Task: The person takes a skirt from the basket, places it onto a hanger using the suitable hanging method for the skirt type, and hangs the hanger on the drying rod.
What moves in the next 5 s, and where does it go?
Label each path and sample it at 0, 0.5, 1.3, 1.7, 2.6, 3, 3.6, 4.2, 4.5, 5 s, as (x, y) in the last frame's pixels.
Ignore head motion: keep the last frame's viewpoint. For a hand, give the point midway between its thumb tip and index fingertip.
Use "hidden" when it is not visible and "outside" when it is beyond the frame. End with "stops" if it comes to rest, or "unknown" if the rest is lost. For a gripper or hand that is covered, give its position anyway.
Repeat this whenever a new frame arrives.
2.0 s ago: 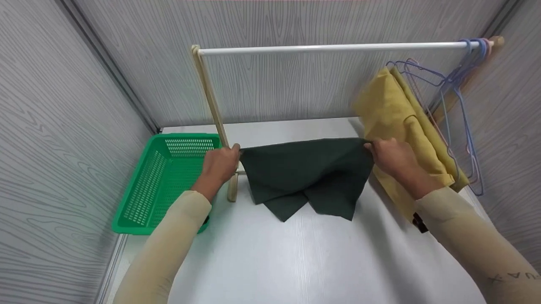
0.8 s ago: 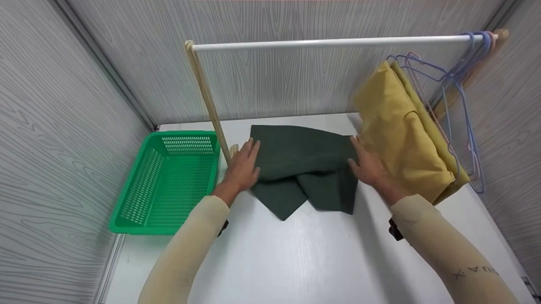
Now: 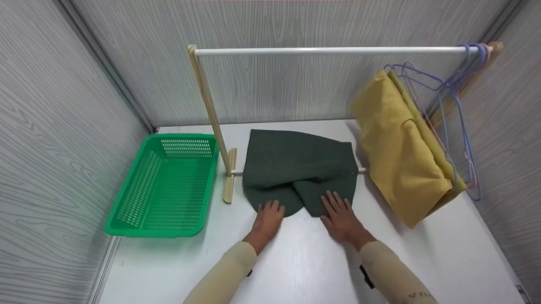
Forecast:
dark green skirt: (299, 169) (291, 186) stops
pink wire hanger: (445, 113) (445, 113) (445, 113) (445, 113) (445, 113) (449, 118) (454, 124) (462, 117) (452, 136) (421, 159)
right hand: (319, 201) (331, 203) (322, 194) (348, 169) (477, 118) (454, 130) (454, 122) (457, 124) (446, 149) (411, 190)

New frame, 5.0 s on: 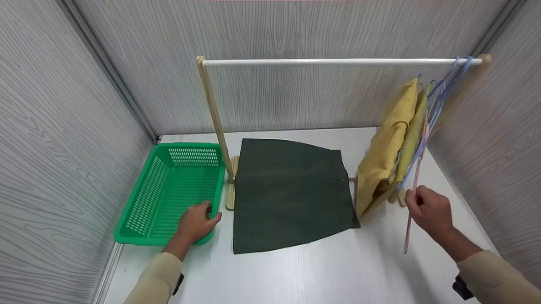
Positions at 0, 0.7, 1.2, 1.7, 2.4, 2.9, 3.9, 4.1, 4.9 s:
dark green skirt: (292, 194) (292, 194) (292, 194) (292, 194) (292, 194) (292, 194) (292, 196) (291, 195) (281, 189)
pink wire hanger: (419, 165) (365, 204) (317, 214) (266, 215) (296, 193) (337, 180) (359, 188) (357, 184) (350, 183)
left hand: (213, 210) (213, 210) (213, 210) (212, 208) (255, 213) (295, 221) (318, 220) (317, 221) (301, 194)
right hand: (410, 195) (345, 229) (287, 235) (262, 229) (298, 205) (339, 186) (364, 192) (364, 189) (352, 186)

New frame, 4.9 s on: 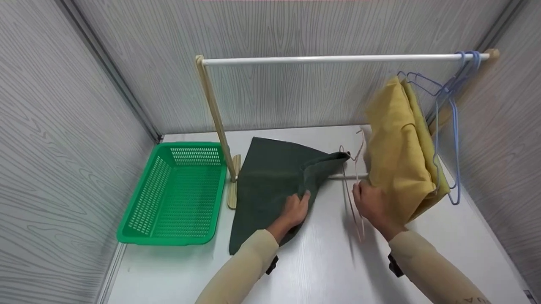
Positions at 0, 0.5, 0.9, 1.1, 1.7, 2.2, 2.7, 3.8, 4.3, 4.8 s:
dark green skirt: (283, 187) (290, 193) (291, 194) (291, 195) (292, 194) (292, 194) (292, 194) (295, 198) stops
pink wire hanger: (353, 182) (347, 185) (343, 187) (344, 188) (339, 198) (334, 199) (332, 196) (309, 192) (292, 186) (292, 186)
left hand: (303, 193) (321, 210) (332, 218) (333, 223) (314, 197) (324, 172) (327, 177) (307, 175) (289, 168) (291, 171)
right hand: (354, 185) (345, 187) (340, 188) (341, 190) (337, 204) (330, 210) (341, 204) (348, 212) stops

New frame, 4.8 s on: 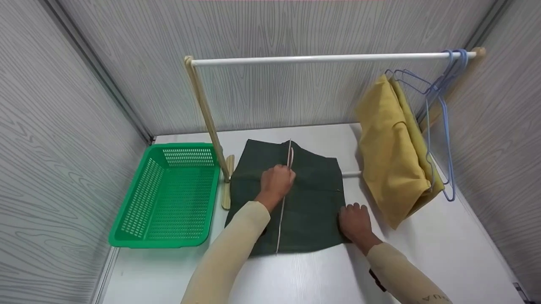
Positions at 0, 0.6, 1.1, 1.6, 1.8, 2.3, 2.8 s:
dark green skirt: (288, 198) (293, 192) (291, 185) (321, 164) (337, 154) (371, 145) (387, 155)
pink wire hanger: (286, 186) (294, 175) (305, 158) (341, 134) (361, 118) (408, 108) (421, 110)
left hand: (285, 170) (290, 143) (292, 126) (247, 154) (228, 164) (206, 198) (207, 206)
right hand: (339, 209) (296, 192) (300, 177) (340, 159) (361, 146) (406, 137) (424, 147)

